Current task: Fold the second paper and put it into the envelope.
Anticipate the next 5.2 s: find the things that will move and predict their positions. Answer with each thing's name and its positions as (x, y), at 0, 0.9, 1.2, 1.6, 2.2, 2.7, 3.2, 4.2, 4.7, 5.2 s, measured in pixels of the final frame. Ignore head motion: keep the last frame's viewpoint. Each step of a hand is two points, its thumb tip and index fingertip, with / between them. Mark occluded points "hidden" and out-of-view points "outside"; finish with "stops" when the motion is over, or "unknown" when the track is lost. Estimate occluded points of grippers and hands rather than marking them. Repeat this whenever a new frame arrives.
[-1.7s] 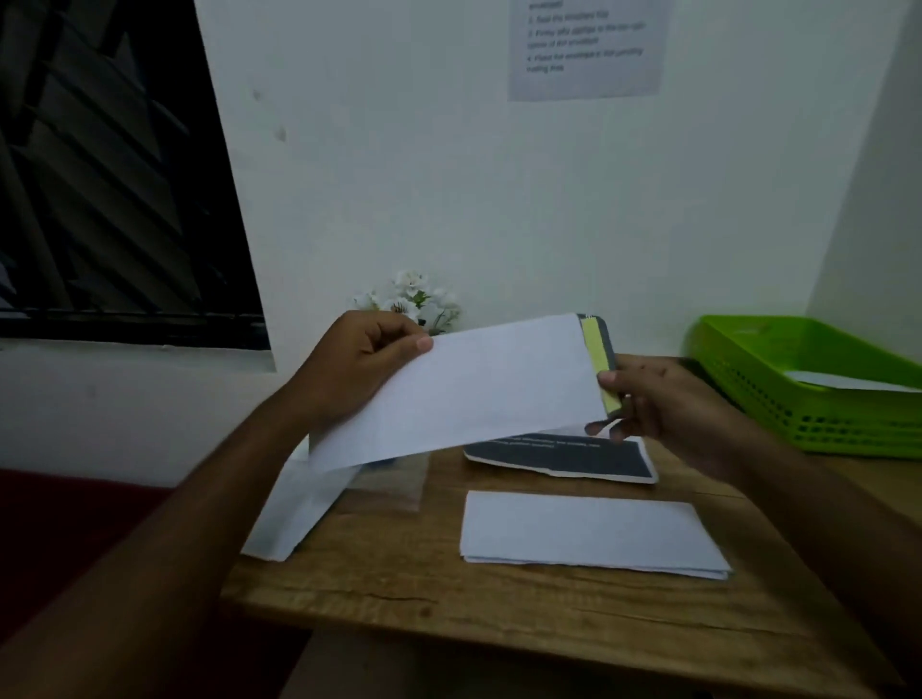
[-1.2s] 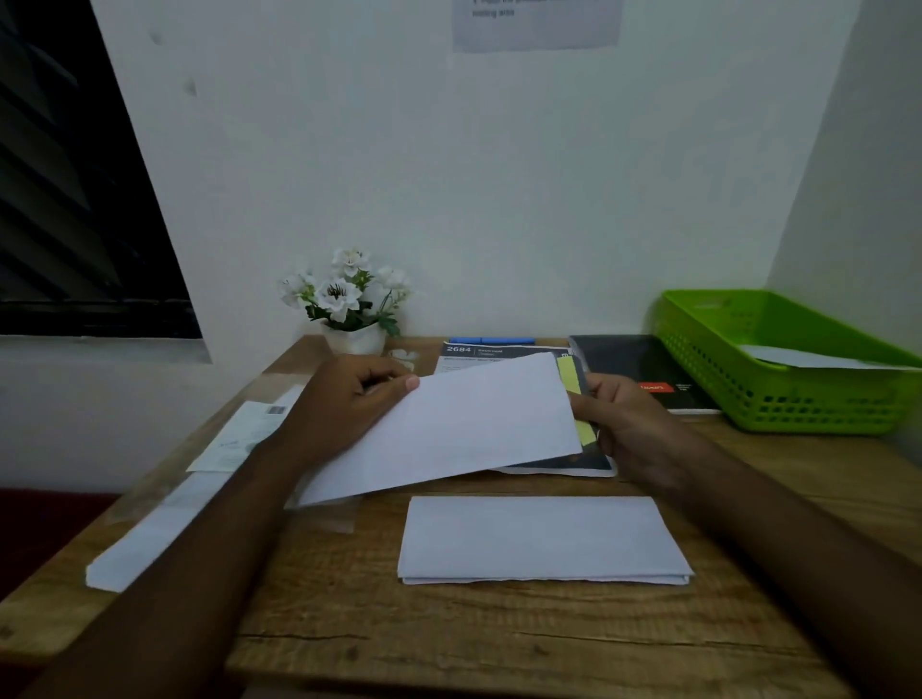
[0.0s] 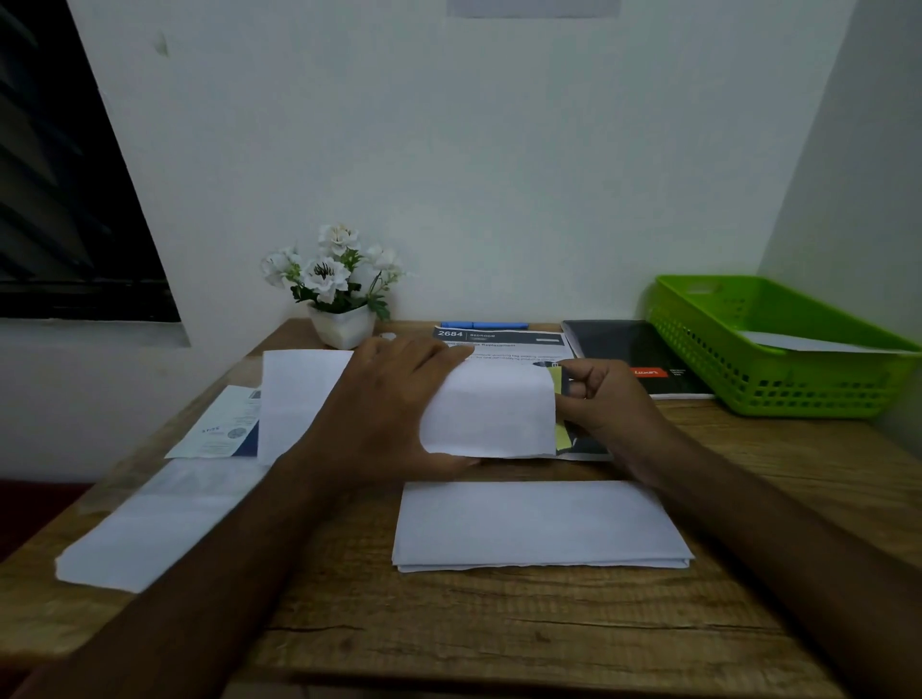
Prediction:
white envelope: (418, 406) (351, 368) (326, 363) (325, 362) (335, 376) (335, 376) (376, 396) (358, 388) (393, 403) (408, 405)
folded white paper: (539, 525) (537, 510) (523, 389) (545, 386) (566, 397) (563, 407) (575, 437) (526, 378) (552, 397) (544, 402)
left hand: (475, 451)/(462, 347) (401, 415)/(386, 318) (377, 405)/(359, 311) (382, 404)/(362, 310) (391, 419)/(379, 324) (393, 419)/(379, 326) (421, 453)/(433, 352) (418, 436)/(417, 330) (457, 452)/(453, 339) (469, 452)/(461, 340)
right hand: (529, 394)/(524, 373) (577, 544)/(538, 483) (562, 408)/(554, 386) (571, 402)/(565, 343) (587, 378)/(570, 351) (577, 386)/(561, 359) (570, 407)/(549, 384) (588, 365)/(589, 377) (562, 393)/(563, 392) (551, 402)/(548, 390)

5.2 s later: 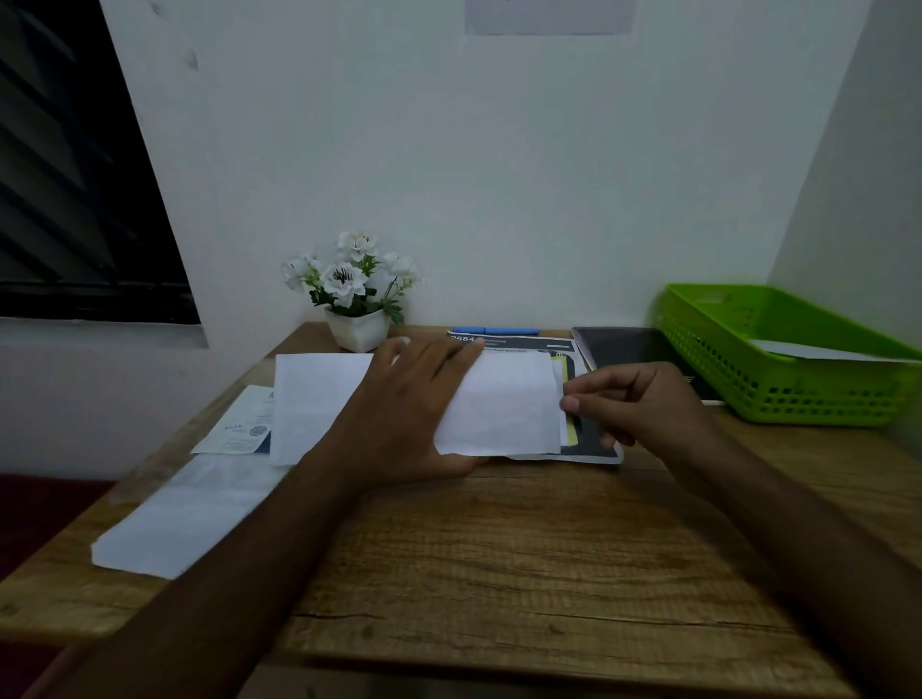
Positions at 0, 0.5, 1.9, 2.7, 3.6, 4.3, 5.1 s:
white envelope: (425, 405) (432, 408) (422, 413) (541, 291) (515, 377) (560, 507) (554, 521)
left hand: (484, 452)/(477, 343) (492, 457)/(501, 344) (498, 465)/(526, 367) (597, 422)/(563, 342) (384, 376)/(398, 353) (403, 480)/(403, 464) (421, 483)/(420, 461)
right hand: (564, 404)/(561, 393) (594, 360)/(583, 357) (549, 405)/(546, 403) (555, 399)/(593, 401) (655, 331)/(644, 328) (691, 474)/(677, 451) (676, 506)/(684, 487)

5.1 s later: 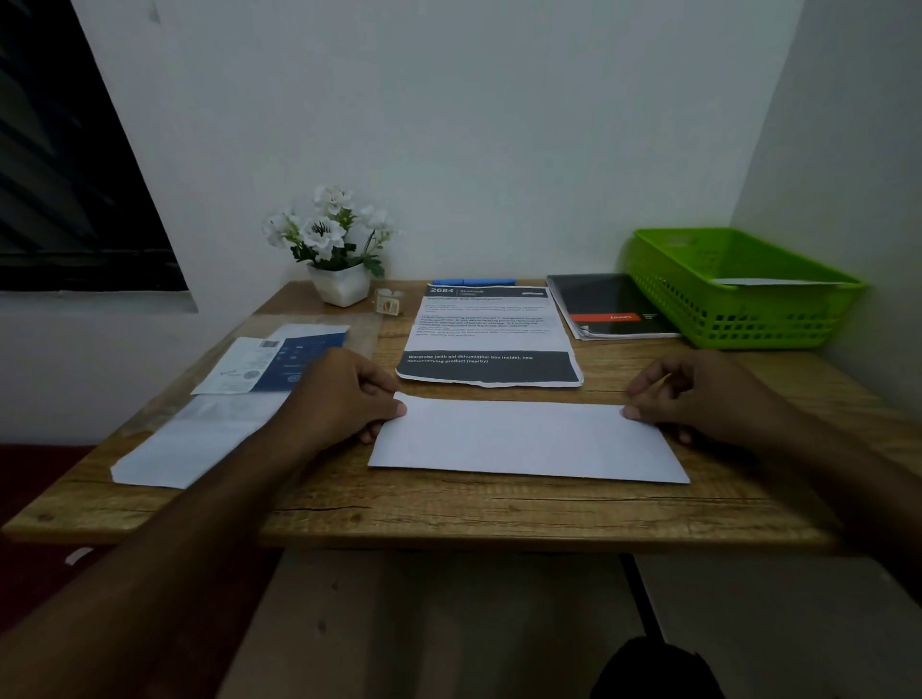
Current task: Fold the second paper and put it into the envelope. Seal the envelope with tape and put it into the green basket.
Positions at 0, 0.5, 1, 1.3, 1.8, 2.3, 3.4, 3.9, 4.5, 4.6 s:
small postage stamp: (388, 306) (388, 306) (388, 306) (388, 306) (384, 303) (380, 303) (427, 310) (444, 296) (453, 297) (453, 296)
small roll of clear tape: (389, 300) (389, 300) (389, 300) (389, 300) (382, 298) (376, 299) (417, 297) (395, 296) (388, 297) (388, 298)
left hand: (401, 408)/(400, 390) (405, 404)/(408, 394) (404, 321)/(405, 318) (377, 300)/(384, 296) (355, 306)/(369, 302) (358, 305)/(358, 291) (435, 320)/(412, 288) (408, 314)/(385, 287) (397, 302)/(378, 285) (396, 302)/(377, 286)
right hand: (624, 414)/(632, 400) (624, 407)/(633, 394) (532, 340)/(538, 345) (457, 336)/(464, 341) (392, 286)/(383, 293) (382, 293)/(393, 303) (433, 307)/(439, 309) (450, 296)/(456, 296) stops

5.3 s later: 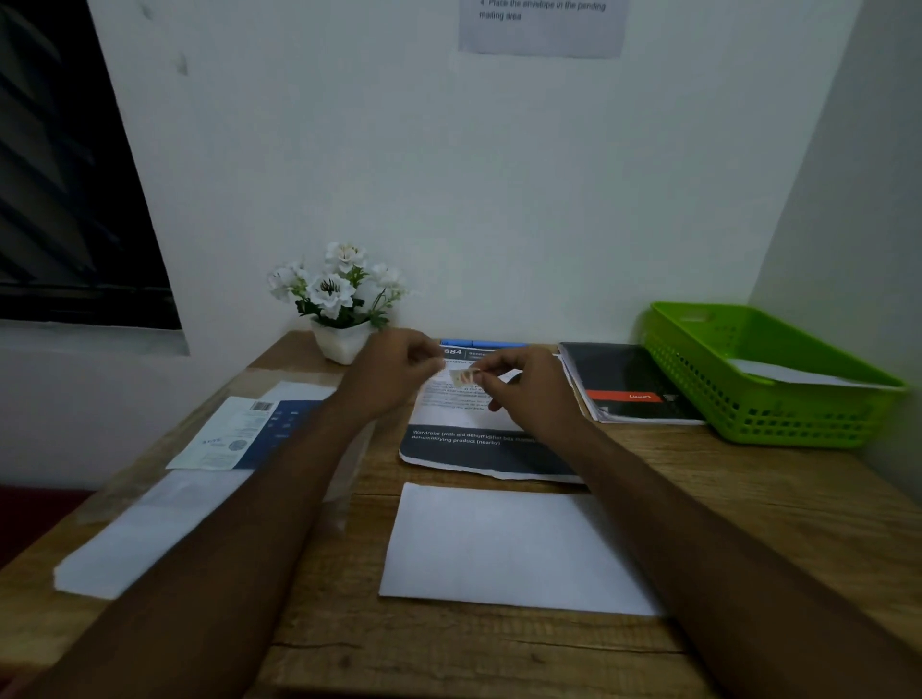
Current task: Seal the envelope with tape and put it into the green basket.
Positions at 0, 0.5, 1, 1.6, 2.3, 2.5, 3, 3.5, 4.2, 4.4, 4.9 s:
white envelope: (516, 548) (516, 548) (516, 548) (516, 548) (516, 548) (516, 548) (516, 548) (516, 548) (528, 532) (531, 535) (536, 557)
small postage stamp: (464, 376) (519, 391) (562, 444) (692, 508) (676, 512) (677, 512) (678, 514) (679, 507) (678, 505) (678, 515) (688, 556)
left hand: (444, 362)/(444, 353) (507, 380)/(512, 363) (554, 427)/(564, 403) (637, 514)/(630, 490) (661, 511)/(657, 491) (656, 507)/(663, 486) (664, 500)/(673, 496) (663, 491)/(668, 491) (674, 484)/(658, 494) (674, 485)/(663, 495) (650, 453)/(641, 459)
right hand: (474, 372)/(470, 370) (530, 401)/(533, 395) (562, 431)/(563, 424) (691, 501)/(694, 501) (686, 515)/(692, 502) (686, 515)/(693, 504) (676, 516)/(692, 511) (670, 501)/(677, 506) (673, 521)/(674, 511) (678, 498)/(676, 511) (669, 529)/(665, 517)

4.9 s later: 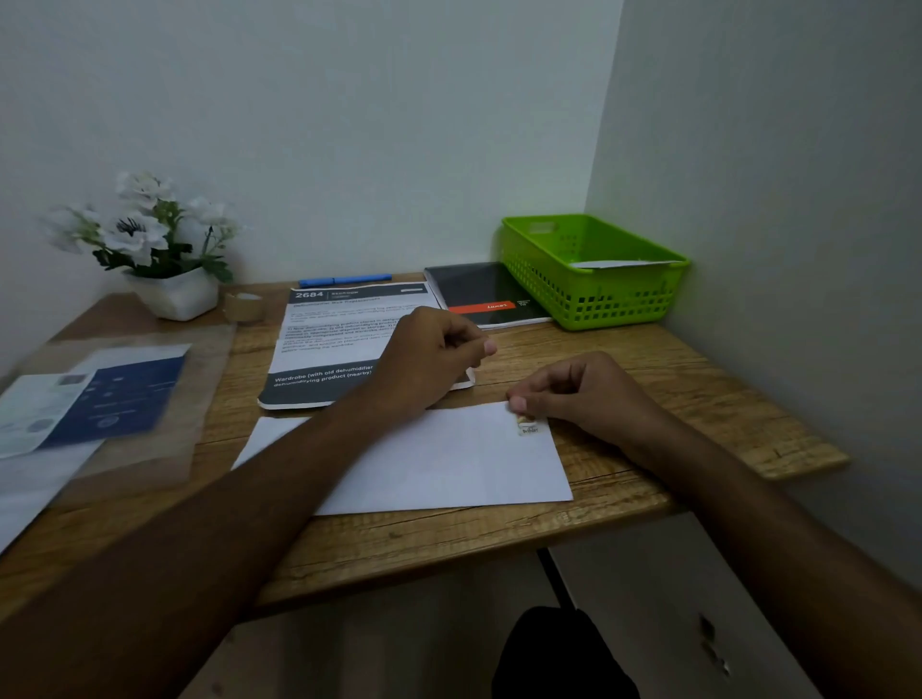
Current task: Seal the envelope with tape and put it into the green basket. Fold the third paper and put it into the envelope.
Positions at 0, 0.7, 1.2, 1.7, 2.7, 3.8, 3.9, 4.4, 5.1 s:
white envelope: (403, 458) (468, 317) (586, 213) (630, 226) (616, 256) stops
printed sheet with dark bands: (353, 340) (353, 340) (353, 340) (353, 340) (353, 340) (362, 348) (365, 359) (386, 422) (389, 415)
small postage stamp: (526, 422) (605, 334) (664, 277) (678, 244) hidden hidden hidden hidden hidden
left hand: (491, 344)/(486, 352) (542, 362)/(519, 367) (624, 307)/(575, 250) (627, 263)/(609, 251) (560, 270)/(560, 274) (357, 375)/(349, 361) (361, 391)/(354, 375) (365, 471)/(368, 444) (340, 392)/(340, 387)
right hand: (509, 404)/(506, 396) (602, 310)/(595, 307) (675, 258)/(667, 258) (689, 233)/(693, 239) (675, 227)/(678, 240) (414, 403)/(400, 372) (426, 419)/(406, 384) (488, 495)/(456, 455) (443, 378)/(430, 385)

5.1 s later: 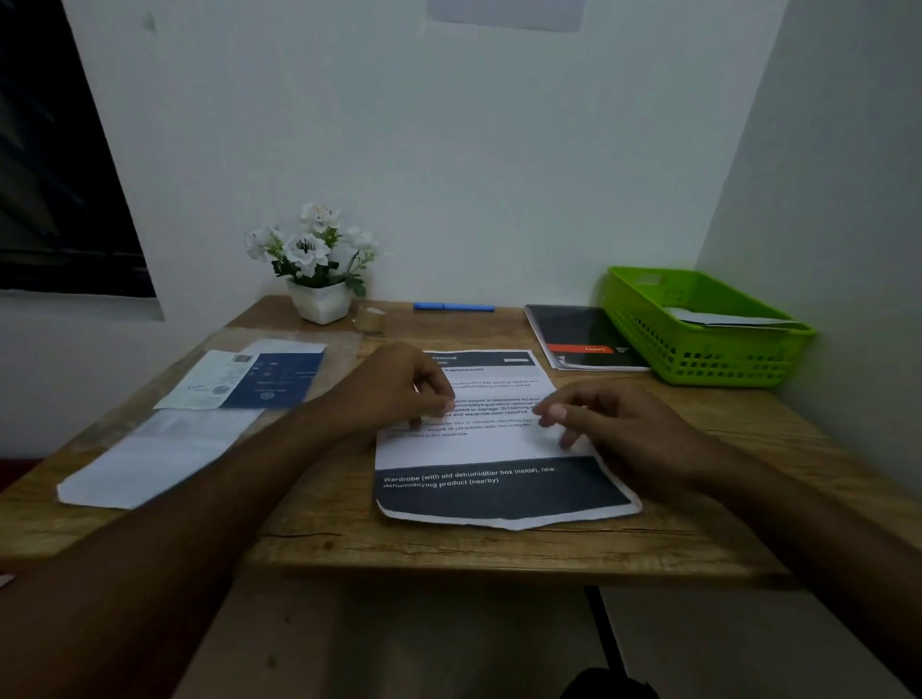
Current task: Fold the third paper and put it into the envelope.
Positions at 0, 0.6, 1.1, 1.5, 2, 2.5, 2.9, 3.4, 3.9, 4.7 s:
printed sheet with dark bands: (490, 432) (490, 447) (474, 446) (478, 437) (480, 457) (481, 461) (485, 463) (481, 401) (476, 407) (476, 411)
left hand: (451, 404)/(450, 400) (440, 373)/(407, 342) (421, 375)/(409, 314) (412, 379)/(412, 339) (378, 381)/(407, 378) (417, 402)/(414, 382) (420, 413)/(424, 377) (409, 362)/(406, 344) (381, 372)/(405, 367) (422, 400)/(421, 375)
right hand: (548, 407)/(533, 411) (498, 363)/(504, 343) (498, 380)/(509, 354) (509, 383)/(523, 335) (547, 385)/(524, 381) (526, 392)/(515, 385) (526, 415)/(508, 384) (526, 364)/(532, 358) (527, 383)/(529, 375) (516, 401)/(513, 385)

